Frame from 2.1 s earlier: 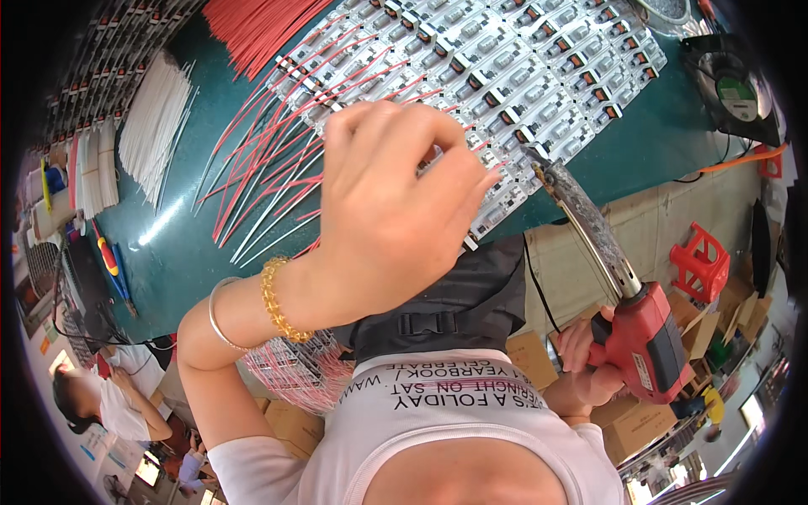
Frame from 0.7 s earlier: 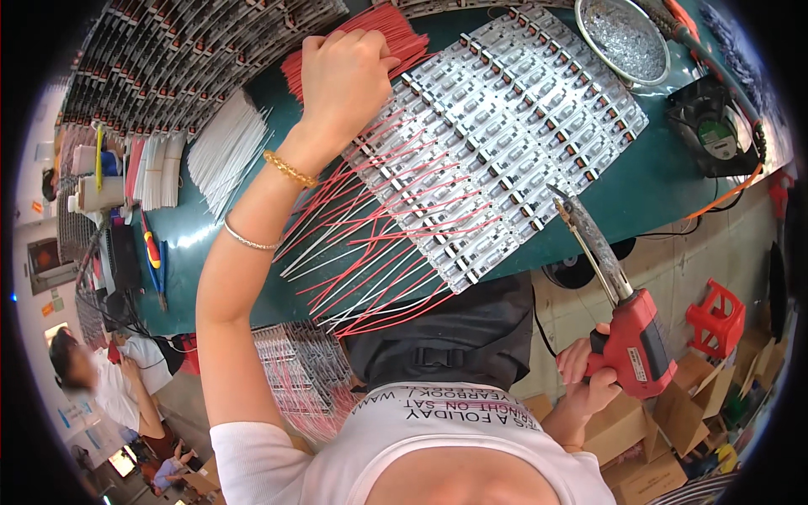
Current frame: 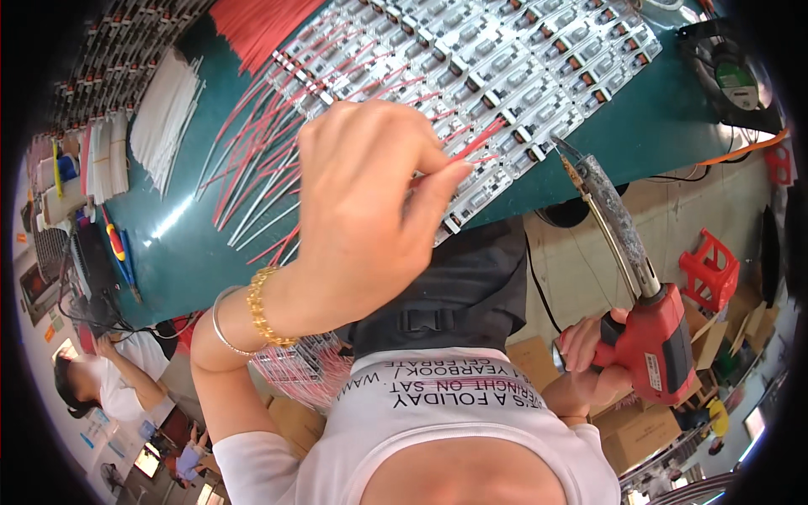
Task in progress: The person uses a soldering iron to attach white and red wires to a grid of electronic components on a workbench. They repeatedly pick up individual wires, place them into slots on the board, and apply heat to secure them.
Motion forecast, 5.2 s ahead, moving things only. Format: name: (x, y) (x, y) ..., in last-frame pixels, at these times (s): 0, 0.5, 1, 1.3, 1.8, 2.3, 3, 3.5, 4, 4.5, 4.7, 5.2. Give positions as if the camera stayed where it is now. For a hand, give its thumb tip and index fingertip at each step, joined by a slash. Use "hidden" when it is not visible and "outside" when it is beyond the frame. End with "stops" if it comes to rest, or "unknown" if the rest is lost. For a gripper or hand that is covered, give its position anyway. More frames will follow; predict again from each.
red soldering gun: (653, 309) (625, 306) (635, 316) (642, 321) (636, 323) (639, 323) (696, 294) (698, 263) (676, 175) (704, 192) (696, 179) (691, 209)
small bunch of red wires: (452, 160) (470, 170) (479, 168) (471, 161) (489, 184) (493, 184) (478, 77) (405, 166) (293, 23) hidden hidden hidden
small bunch of white wires: hidden hidden hidden hidden hidden hidden hidden hidden hidden hidden (181, 110) (144, 94)
left hand: (438, 163)/(430, 165) (461, 175)/(452, 182) (462, 174)/(454, 179) (448, 168)/(444, 167) (479, 190)/(471, 199) (475, 190)/(470, 199) (476, 85)/(466, 83) (369, 159)/(372, 153) (301, 26)/(293, 36) (190, 126)/(184, 100) (186, 137)/(184, 115) (144, 99)/(144, 97)
right hand: (627, 384)/(613, 295) (601, 392)/(589, 309) (608, 406)/(605, 305) (616, 403)/(611, 307) (613, 407)/(605, 323) (613, 400)/(604, 320) (661, 367)/(653, 284) (646, 358)/(656, 244) (632, 333)/(644, 190) (667, 312)/(661, 197) (646, 313)/(644, 194) (634, 318)/(640, 217)

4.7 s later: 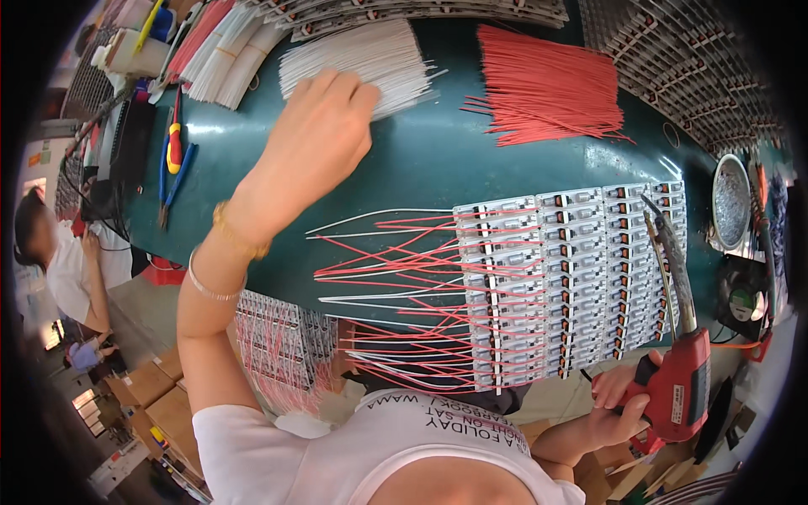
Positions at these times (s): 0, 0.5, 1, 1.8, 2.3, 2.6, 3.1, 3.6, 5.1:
red soldering gun: (688, 348) (680, 361) (675, 369) (637, 317) (643, 320) (638, 322) (635, 340) (633, 338) (634, 352)
small bunch of white wires: (369, 91) (354, 45) (365, 51) (462, 197) (473, 195) (468, 198) (467, 199) (465, 200) (469, 220)
left hand: (355, 120)/(369, 98) (354, 51)/(347, 47) (407, 92)/(396, 88) (517, 196)/(504, 189) (526, 193)/(512, 187) (520, 193)/(505, 186) (516, 205)/(512, 200) (520, 205)/(514, 204) (521, 216)/(517, 218)
right hand: (645, 405)/(658, 346) (635, 408)/(651, 357) (633, 414)/(645, 360) (609, 400)/(611, 331) (610, 393)/(609, 340) (605, 402)/(609, 339) (605, 418)/(607, 353) (595, 411)/(602, 351) (593, 424)/(599, 357)

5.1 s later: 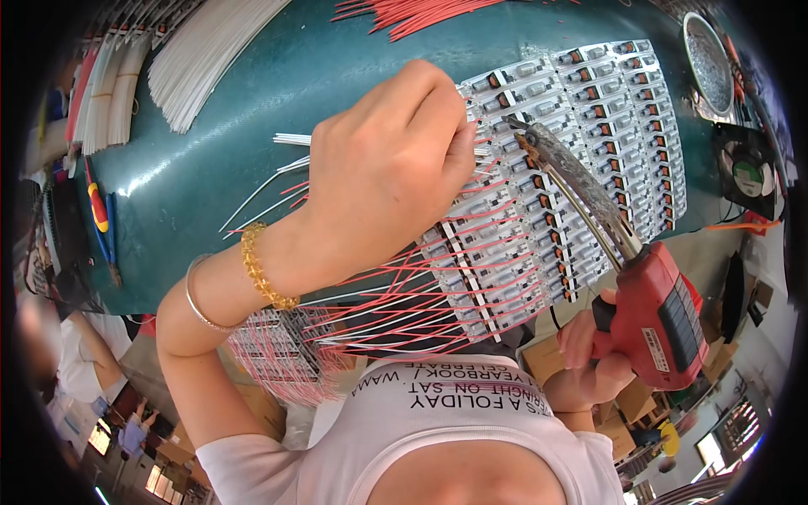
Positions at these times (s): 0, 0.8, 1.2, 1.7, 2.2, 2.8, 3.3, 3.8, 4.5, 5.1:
red soldering gun: (648, 268) (632, 278) (642, 285) (638, 278) (649, 302) (625, 299) (636, 301) (640, 307) (638, 311) (640, 304)
small bunch of white wires: (383, 151) (394, 170) (395, 171) (395, 171) (402, 189) (396, 191) (403, 182) (403, 196) (403, 201) (409, 188)
left hand: (451, 126)/(444, 129) (469, 144)/(460, 149) (469, 142)/(459, 148) (471, 140)/(457, 148) (466, 178)/(462, 170) (470, 164)/(460, 165) (470, 167)/(472, 157) (468, 181)/(464, 174) (475, 183)/(471, 180) (471, 181)/(465, 177)
right hand: (614, 372)/(605, 278) (606, 374)/(592, 293) (609, 386)/(600, 288) (611, 378)/(596, 284) (621, 400)/(609, 297) (603, 397)/(591, 310) (609, 396)/(598, 298) (610, 401)/(597, 305) (614, 410)/(601, 315) (620, 397)/(603, 312)

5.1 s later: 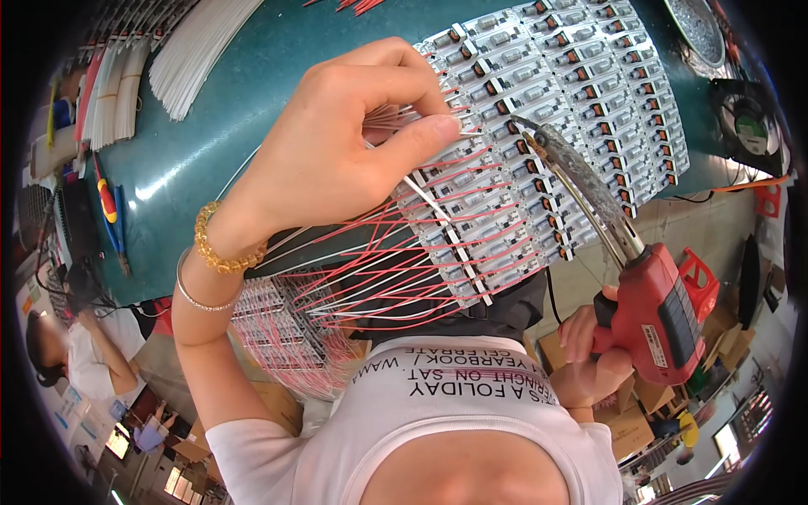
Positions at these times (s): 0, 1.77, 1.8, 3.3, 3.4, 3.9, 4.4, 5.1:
red soldering gun: (648, 268) (632, 295) (631, 294) (630, 309) (625, 305) (639, 313) (646, 313) (631, 323)
small bunch of white wires: (379, 145) (404, 189) (403, 191) (412, 203) (411, 204) (412, 205) (422, 212) (431, 223)
left hand: (439, 134)/(434, 131) (451, 177)/(439, 179) (450, 178)/(438, 179) (465, 179)/(462, 177) (468, 180)/(466, 179) (464, 180)/(461, 178) (469, 199)/(479, 189) (476, 196)/(477, 197)
right hand: (632, 372)/(609, 281) (609, 401)/(596, 315) (609, 398)/(594, 314) (608, 405)/(596, 328) (606, 406)/(595, 328) (606, 412)/(604, 319) (611, 412)/(612, 318) (604, 418)/(600, 332)

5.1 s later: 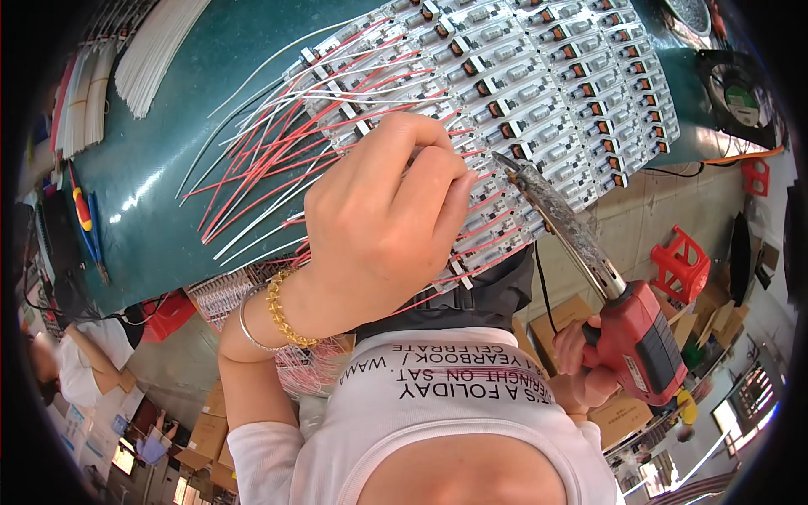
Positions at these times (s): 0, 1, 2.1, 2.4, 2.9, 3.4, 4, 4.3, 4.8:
red soldering gun: (627, 304) (668, 269) (665, 321) (625, 325) (623, 321) hidden hidden hidden hidden
few white wires: hidden hidden (416, 198) (420, 217) (424, 216) (431, 230) (434, 238) (432, 239) (456, 250)
left hand: (447, 170)/(448, 170) (260, 48)/(239, 30) (413, 192)/(406, 193) (442, 204)/(431, 209) (445, 203)/(434, 208) (435, 219)/(429, 228) (448, 228)/(439, 239) (449, 228)/(437, 238) (466, 236)/(460, 252)
right hand: (604, 406)/(594, 315) (641, 354)/(624, 265) (627, 396)/(617, 315) (605, 410)/(598, 328) (598, 411)/(593, 325) unknown

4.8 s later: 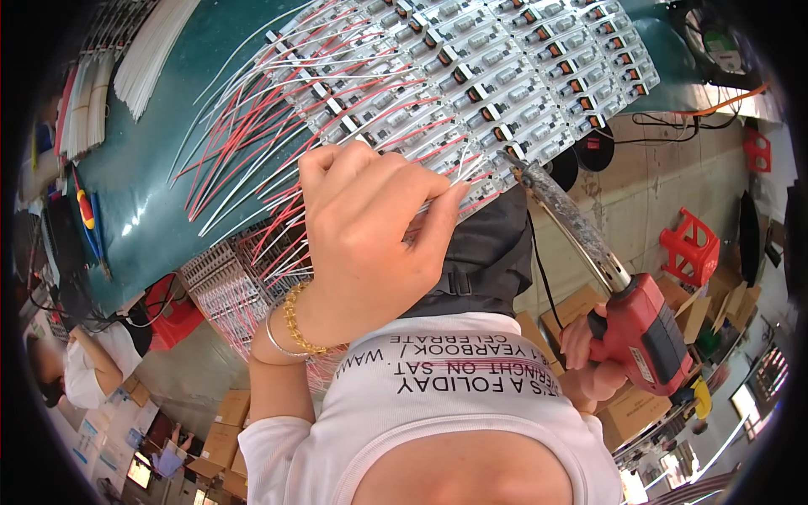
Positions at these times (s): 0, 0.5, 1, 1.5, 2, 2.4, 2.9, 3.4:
red soldering gun: hidden hidden hidden (615, 306) (653, 305) (717, 178) (625, 25) (623, 34)
few white wires: (432, 202) (431, 201) (431, 201) (457, 205) (457, 207) (304, 59) outside outside
left hand: (443, 188)/(435, 201) (442, 189)/(433, 201) (442, 190)/(433, 201) (459, 201)/(448, 208) (454, 202)/(452, 206) (319, 73)/(306, 47) outside outside

